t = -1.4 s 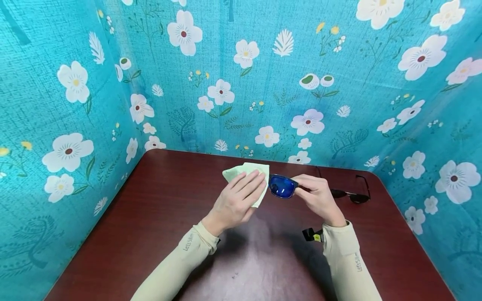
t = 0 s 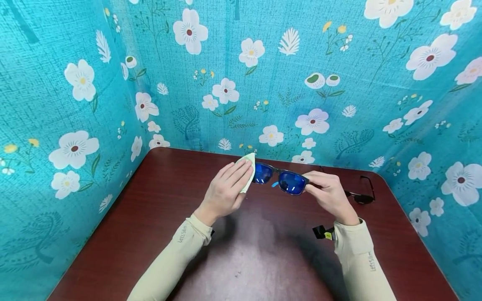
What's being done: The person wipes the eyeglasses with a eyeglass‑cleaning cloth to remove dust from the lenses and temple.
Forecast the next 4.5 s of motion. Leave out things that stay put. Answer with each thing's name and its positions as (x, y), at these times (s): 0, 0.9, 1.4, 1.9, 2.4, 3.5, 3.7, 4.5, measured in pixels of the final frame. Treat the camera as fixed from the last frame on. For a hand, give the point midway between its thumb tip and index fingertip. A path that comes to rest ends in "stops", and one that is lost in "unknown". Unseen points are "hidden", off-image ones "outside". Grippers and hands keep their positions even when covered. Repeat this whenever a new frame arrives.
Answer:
blue sunglasses with striped temples: (276, 176) (276, 176) (276, 179) (279, 177) (281, 177) (271, 184) (280, 186) (284, 185)
light green cleaning cloth: (247, 169) (247, 169) (256, 174) (256, 176) (257, 174) (252, 177) (253, 180) (256, 184)
left hand: (254, 179) (254, 180) (271, 187) (266, 189) (264, 185) (270, 184) (277, 192) (279, 199)
right hand: (304, 183) (304, 184) (302, 186) (306, 186) (308, 185) (288, 187) stops

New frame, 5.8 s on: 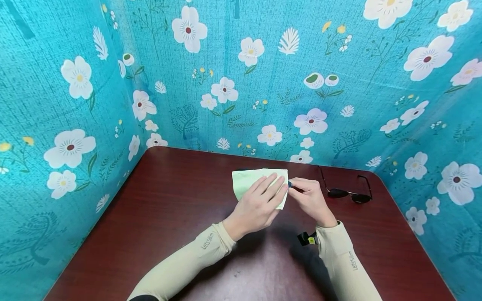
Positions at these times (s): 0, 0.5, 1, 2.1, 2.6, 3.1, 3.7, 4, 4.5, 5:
blue sunglasses with striped temples: (289, 184) (280, 180) (276, 183) (276, 180) (275, 181) (276, 184) (276, 183) (276, 184) (277, 187) (277, 188)
light green cleaning cloth: (260, 183) (258, 184) (233, 175) (238, 186) (242, 194) (241, 198) (240, 197) (240, 198) stops
left hand: (287, 197) (271, 198) (232, 171) (238, 170) (247, 176) (251, 180) (250, 179) (250, 179) stops
right hand: (289, 187) (298, 186) (301, 189) (300, 187) (299, 190) (300, 191) (300, 191) (299, 192) (300, 199) (297, 196)

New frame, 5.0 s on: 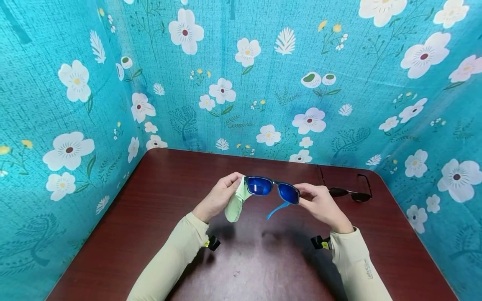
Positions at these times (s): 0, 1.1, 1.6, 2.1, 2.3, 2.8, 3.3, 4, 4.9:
blue sunglasses with striped temples: (275, 187) (276, 191) (281, 190) (280, 191) (281, 191) (288, 185) (287, 186) (297, 181) (297, 181)
light green cleaning cloth: (236, 201) (237, 203) (237, 209) (238, 210) (240, 207) (235, 212) (240, 209) (237, 211) (239, 204)
left hand: (250, 182) (252, 188) (251, 194) (252, 193) (254, 192) (248, 197) (252, 193) (248, 198) (247, 185)
right hand: (295, 195) (287, 199) (293, 197) (292, 198) (292, 198) (303, 192) (300, 194) (311, 187) (309, 188)

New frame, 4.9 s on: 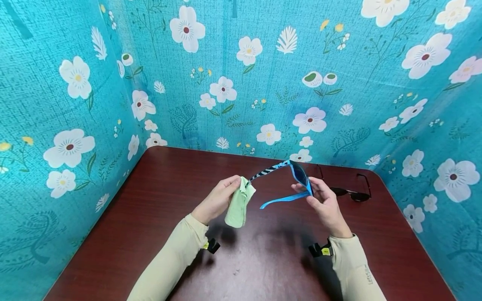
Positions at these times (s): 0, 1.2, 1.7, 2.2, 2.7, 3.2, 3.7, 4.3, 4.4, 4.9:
blue sunglasses with striped temples: (297, 180) (290, 188) (284, 188) (279, 191) (288, 190) (290, 193) (282, 195) (285, 187) (286, 187) (290, 181)
light green cleaning cloth: (240, 203) (234, 205) (238, 206) (241, 208) (239, 210) (231, 193) (235, 188) (231, 189) stops
left hand: (248, 184) (251, 188) (256, 189) (259, 194) (257, 194) (238, 174) (236, 167) stops
right hand: (310, 187) (293, 196) (296, 186) (290, 189) (300, 188) (309, 187) (306, 186) (302, 187) (303, 189) (305, 185)

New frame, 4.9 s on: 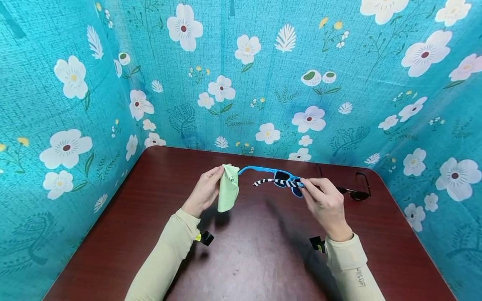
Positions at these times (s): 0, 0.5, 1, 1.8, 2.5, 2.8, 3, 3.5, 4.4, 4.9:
blue sunglasses with striped temples: (288, 181) (281, 184) (274, 193) (275, 205) (278, 202) (278, 196) (275, 196) (273, 182) (278, 183) (286, 179)
light green cleaning cloth: (228, 188) (230, 191) (235, 202) (236, 216) (233, 215) (233, 211) (236, 209) (238, 203) (236, 211) (239, 210)
left hand: (231, 167) (239, 169) (252, 186) (254, 213) (254, 210) (253, 201) (254, 197) (251, 187) (248, 195) (248, 193)
right hand: (304, 185) (295, 194) (289, 202) (289, 197) (295, 193) (298, 195) (293, 200) (299, 190) (301, 188) (306, 187)

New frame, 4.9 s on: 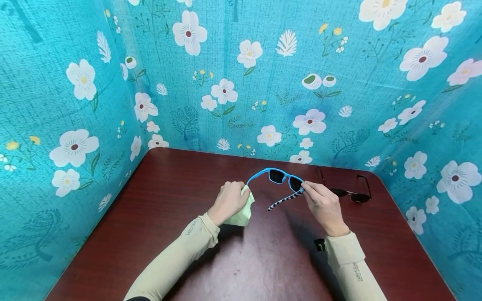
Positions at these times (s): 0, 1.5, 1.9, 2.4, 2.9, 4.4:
blue sunglasses with striped temples: (287, 180) (275, 194) (279, 186) (281, 177) (277, 180) (277, 180)
light green cleaning cloth: (241, 210) (236, 192) (226, 188) (244, 200) (255, 194) (257, 197)
left hand: (249, 193) (247, 177) (231, 171) (249, 188) (259, 185) (264, 185)
right hand: (307, 188) (300, 195) (308, 189) (309, 184) stops

